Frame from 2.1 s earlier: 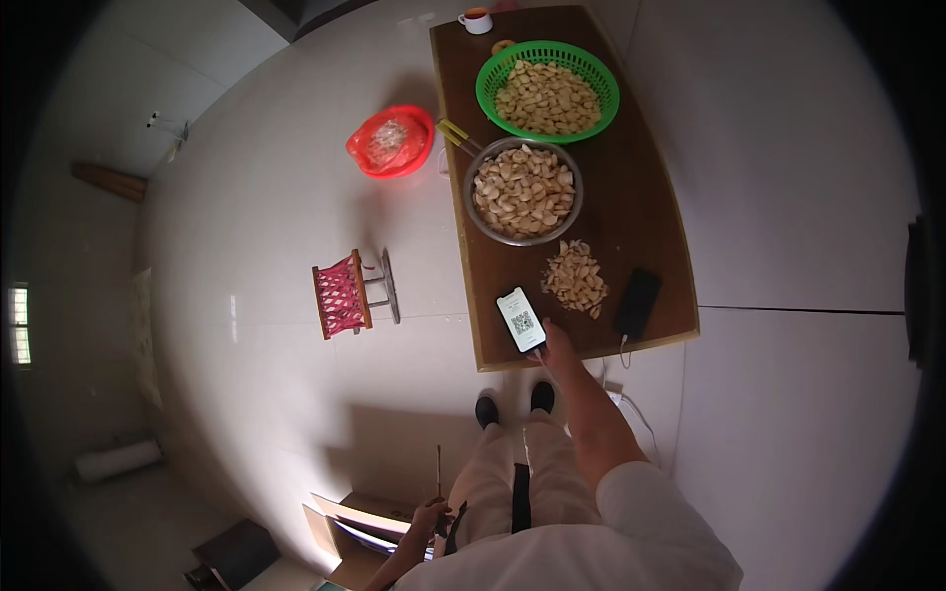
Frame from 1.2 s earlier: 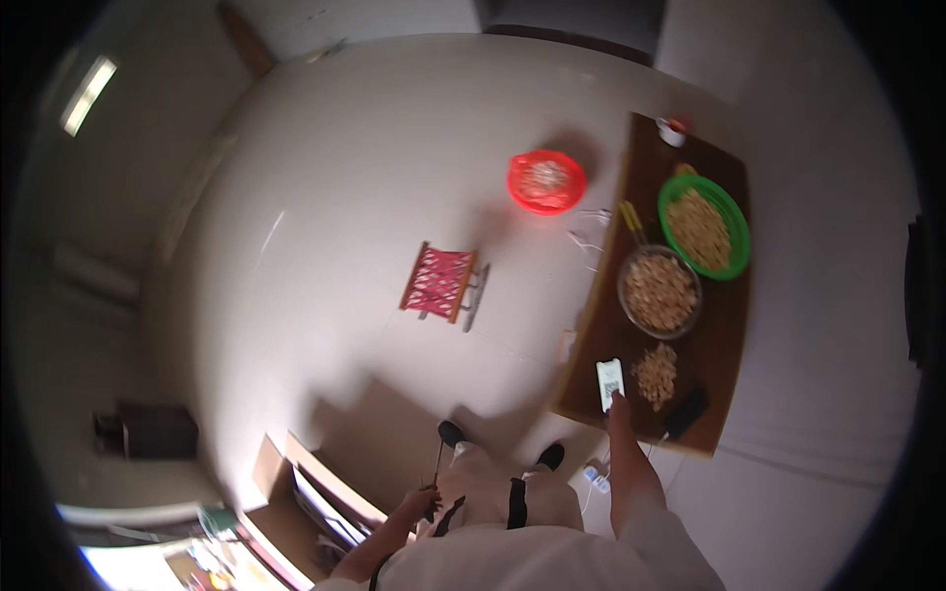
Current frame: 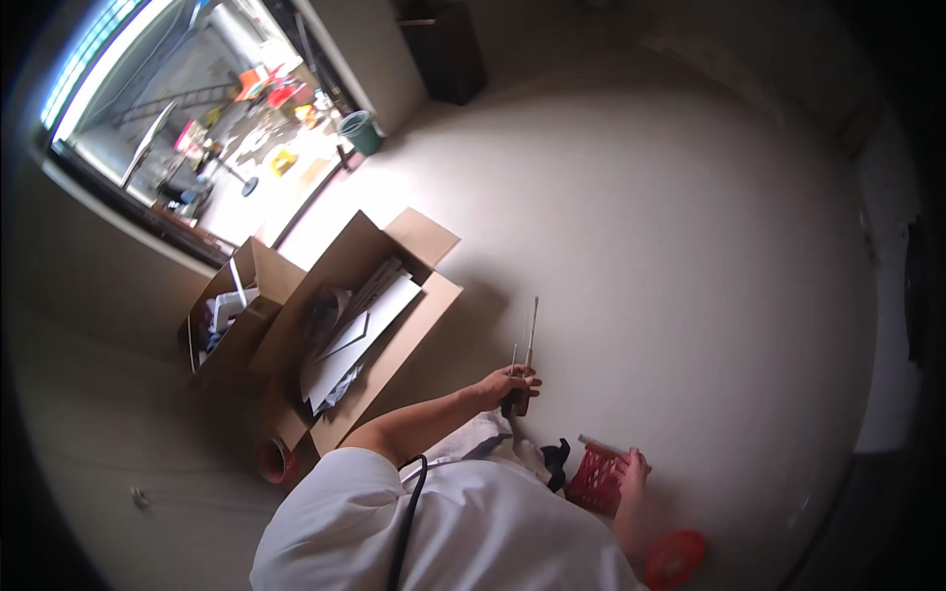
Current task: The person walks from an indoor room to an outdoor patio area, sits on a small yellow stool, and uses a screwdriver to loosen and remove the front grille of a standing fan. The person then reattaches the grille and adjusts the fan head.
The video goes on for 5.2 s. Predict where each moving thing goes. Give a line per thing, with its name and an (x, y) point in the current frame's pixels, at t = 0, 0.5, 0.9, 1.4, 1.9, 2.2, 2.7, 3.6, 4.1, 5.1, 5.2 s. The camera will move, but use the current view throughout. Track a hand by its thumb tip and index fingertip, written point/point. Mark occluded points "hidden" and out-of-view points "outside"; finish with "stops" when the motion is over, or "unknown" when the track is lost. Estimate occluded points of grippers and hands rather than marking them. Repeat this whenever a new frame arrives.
long amber-handled screwdriver: (529, 359) (469, 277) (443, 163) (393, 137) (361, 127) (320, 156) (307, 209) (258, 202) (251, 202) (237, 185) (239, 182)
black-handled screwdriver: (511, 384) (473, 300) (455, 180) (412, 142) (376, 114) (357, 92) (317, 109) (282, 108) (277, 117) (266, 114) (266, 115)
left hand: (531, 380)/(533, 374) (481, 284)/(481, 284) (456, 162)/(457, 164) (406, 131)/(404, 135) (370, 117)/(369, 123) (326, 148)/(324, 155) (307, 208)/(312, 204) (264, 197)/(265, 198) (255, 198)/(255, 198) (241, 183)/(241, 183) (242, 179)/(242, 180)
right hand: (636, 448)/(630, 451) (636, 343)/(634, 351) (698, 324)/(702, 328) (450, 115)/(447, 111) (387, 101)/(384, 98) (368, 85)/(367, 88) (324, 104)/(324, 109) (285, 104)/(287, 108) (276, 117)/(277, 120) (266, 113)/(267, 116) (265, 114)/(266, 117)

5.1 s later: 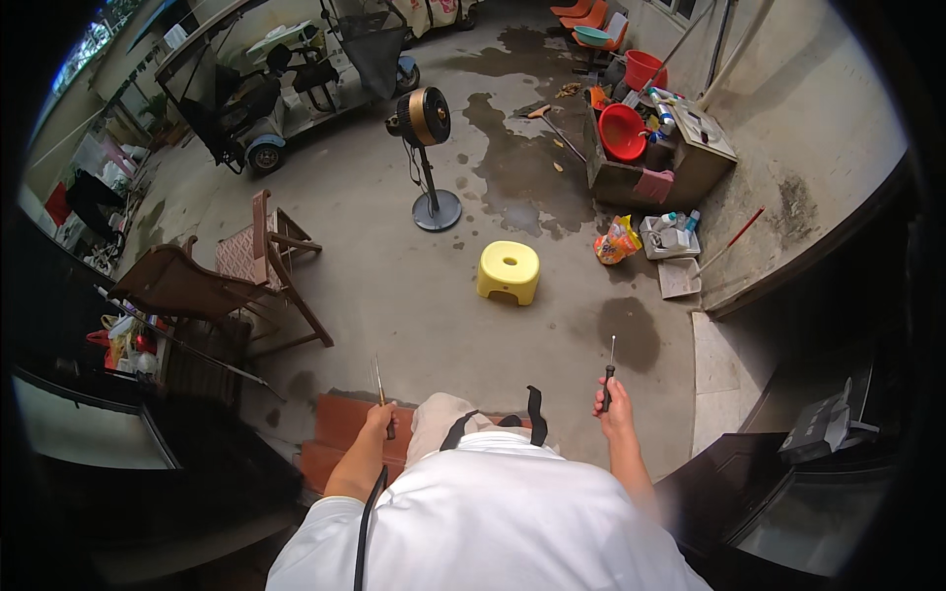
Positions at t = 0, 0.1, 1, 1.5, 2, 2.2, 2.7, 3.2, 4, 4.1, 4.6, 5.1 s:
long amber-handled screwdriver: (383, 400) (396, 387) (443, 263) (512, 227) (539, 214) (543, 217) (536, 215) (533, 198) (521, 196) (516, 216) (519, 275) (509, 240)
black-handled screwdriver: (609, 377) (605, 365) (510, 257) (534, 240) (558, 225) (559, 227) (550, 221) (547, 206) (534, 215) (529, 229) (536, 279) (509, 222)
small yellow plastic stool: (508, 272) (508, 272) (508, 272) (508, 272) (508, 272) (508, 272) (511, 268) (529, 308) (512, 293) (512, 293) (512, 293) hidden
left hand: (395, 402)/(393, 408) (406, 388)/(405, 394) (443, 260)/(448, 265) (515, 236)/(520, 243) (488, 255)/(482, 256) (493, 255)/(488, 245) (506, 282)/(514, 264) (514, 325)/(523, 321) (514, 250)/(514, 246) (509, 233)/(510, 228) (481, 221)/(480, 218) (467, 207)/(466, 203)
right hand: (612, 377)/(602, 382) (608, 364)/(599, 369) (499, 259)/(500, 267) (529, 244)/(530, 252) (549, 223)/(550, 232) (551, 224)/(550, 232) (543, 218)/(539, 224) (541, 203)/(536, 208) (527, 212)/(527, 218) (522, 228)/(522, 234) (532, 285)/(536, 288) (502, 223)/(502, 224)

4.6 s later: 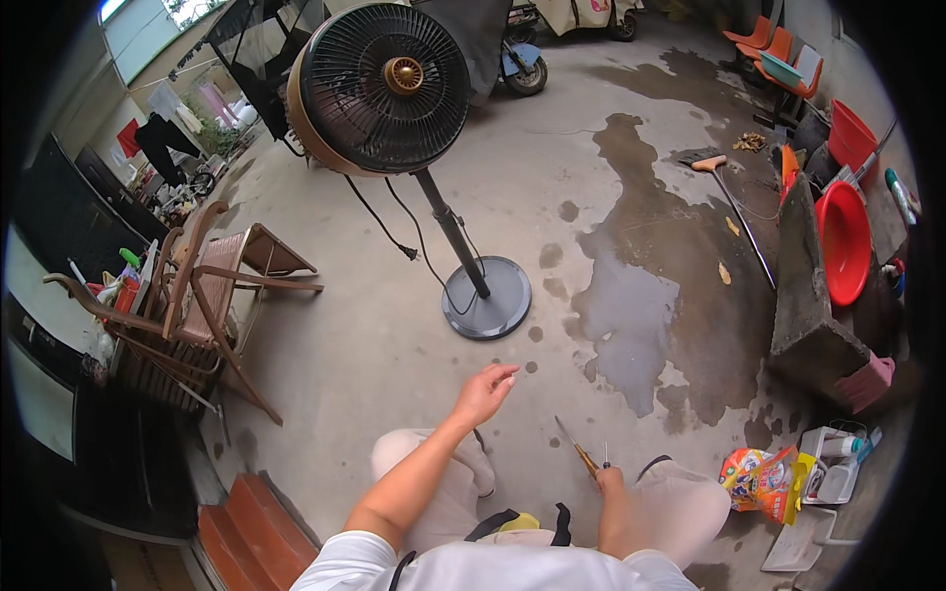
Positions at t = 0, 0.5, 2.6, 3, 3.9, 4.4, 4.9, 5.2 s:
long amber-handled screwdriver: (581, 452) (569, 436) stops
black-handled screwdriver: (606, 465) (588, 384) (509, 114) (497, 145) (498, 131) (486, 154) (462, 191) (442, 200)
black and gold standing fan: (392, 118) (392, 118) (410, 89) (393, 96) (376, 74) (344, 78) (356, 81) (351, 84)
left hand: (513, 380)/(517, 369) (479, 349)/(484, 336) (319, 67)/(307, 78) (294, 54)/(288, 44) (302, 4)/(308, 19) (283, 13)/(288, 24) (291, 9)/(298, 23) (294, 10)/(298, 24)
right hand: (595, 474)/(598, 480) (572, 385)/(575, 380) (483, 101)/(475, 106) (480, 125)/(473, 110) (493, 111)/(469, 101) (480, 136)/(459, 131) (449, 196)/(452, 185) (437, 208)/(445, 188)

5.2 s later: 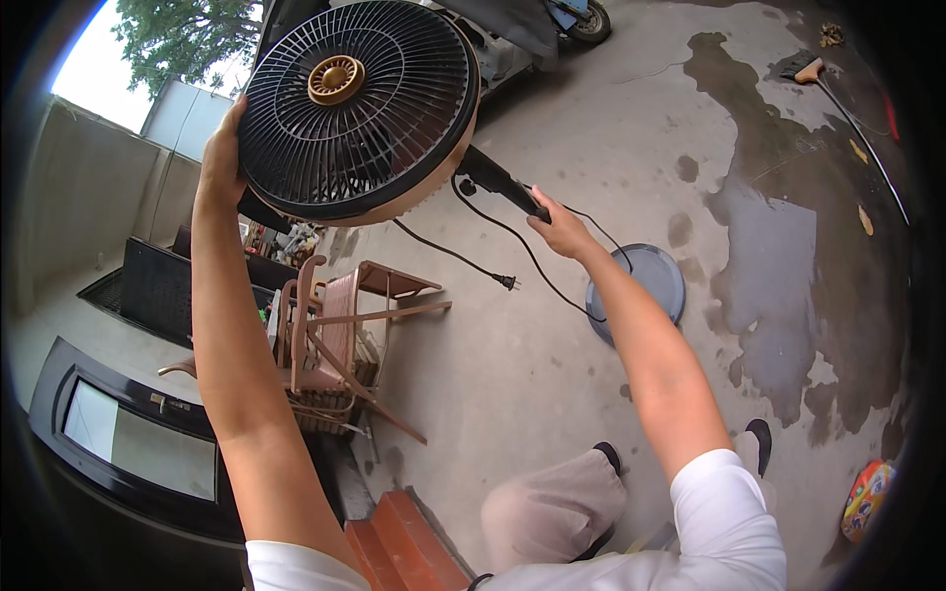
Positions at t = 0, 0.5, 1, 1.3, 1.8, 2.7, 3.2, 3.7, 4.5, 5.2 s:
black-handled screwdriver: (535, 207) (528, 236) (520, 274) (481, 286) (466, 303) (464, 309) (462, 310) (463, 314) (466, 311) (467, 306)
black and gold standing fan: (367, 124) (346, 167) (328, 218) (313, 216) stops
left hand: (245, 96)/(266, 101) (217, 148)/(239, 132) (198, 213)/(220, 192) (194, 215)/(227, 200) stops
right hand: (531, 219)/(536, 191) (522, 248)/(525, 218) (512, 279)/(527, 243) (483, 307)/(492, 279) (476, 316)/(476, 295) (469, 321)/(472, 295) (469, 323)/(470, 301) (465, 321)/(460, 326) (465, 323)/(476, 307) (473, 318)/(475, 295)

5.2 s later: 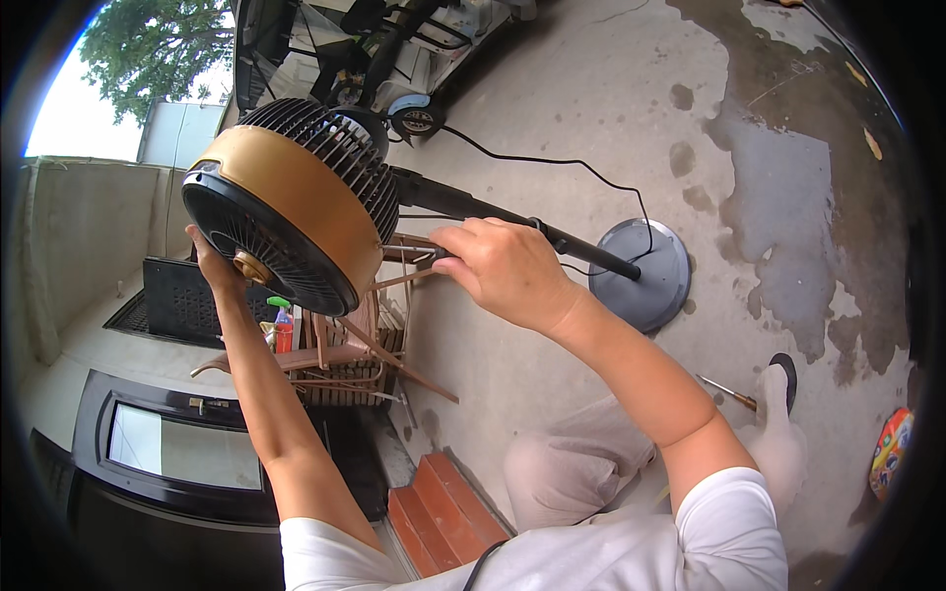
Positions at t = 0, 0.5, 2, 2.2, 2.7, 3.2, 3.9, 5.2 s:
right hand: (450, 267)/(449, 244) (451, 269)/(446, 244) (453, 270)/(452, 253) (453, 268)/(449, 251) (447, 267)/(444, 278) (448, 265)/(444, 276) (440, 268)/(444, 292) (449, 270)/(454, 239)

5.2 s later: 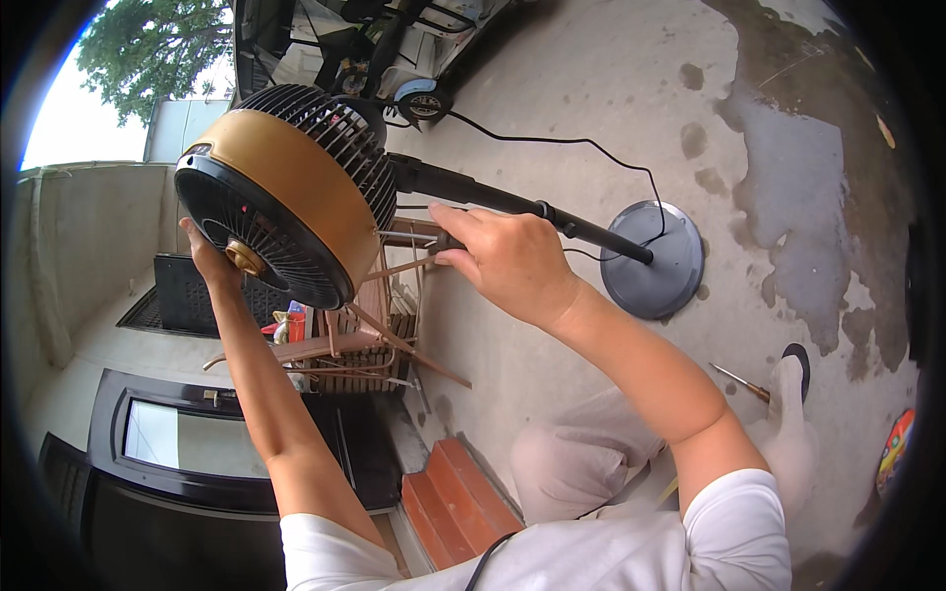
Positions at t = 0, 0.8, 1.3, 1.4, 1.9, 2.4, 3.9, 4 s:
right hand: (450, 257)/(454, 226) (467, 253)/(450, 224) (456, 259)/(450, 235) (460, 260)/(450, 233) (462, 243)/(438, 248) (464, 258)/(453, 230) (451, 260)/(454, 253) (452, 256)/(456, 248)

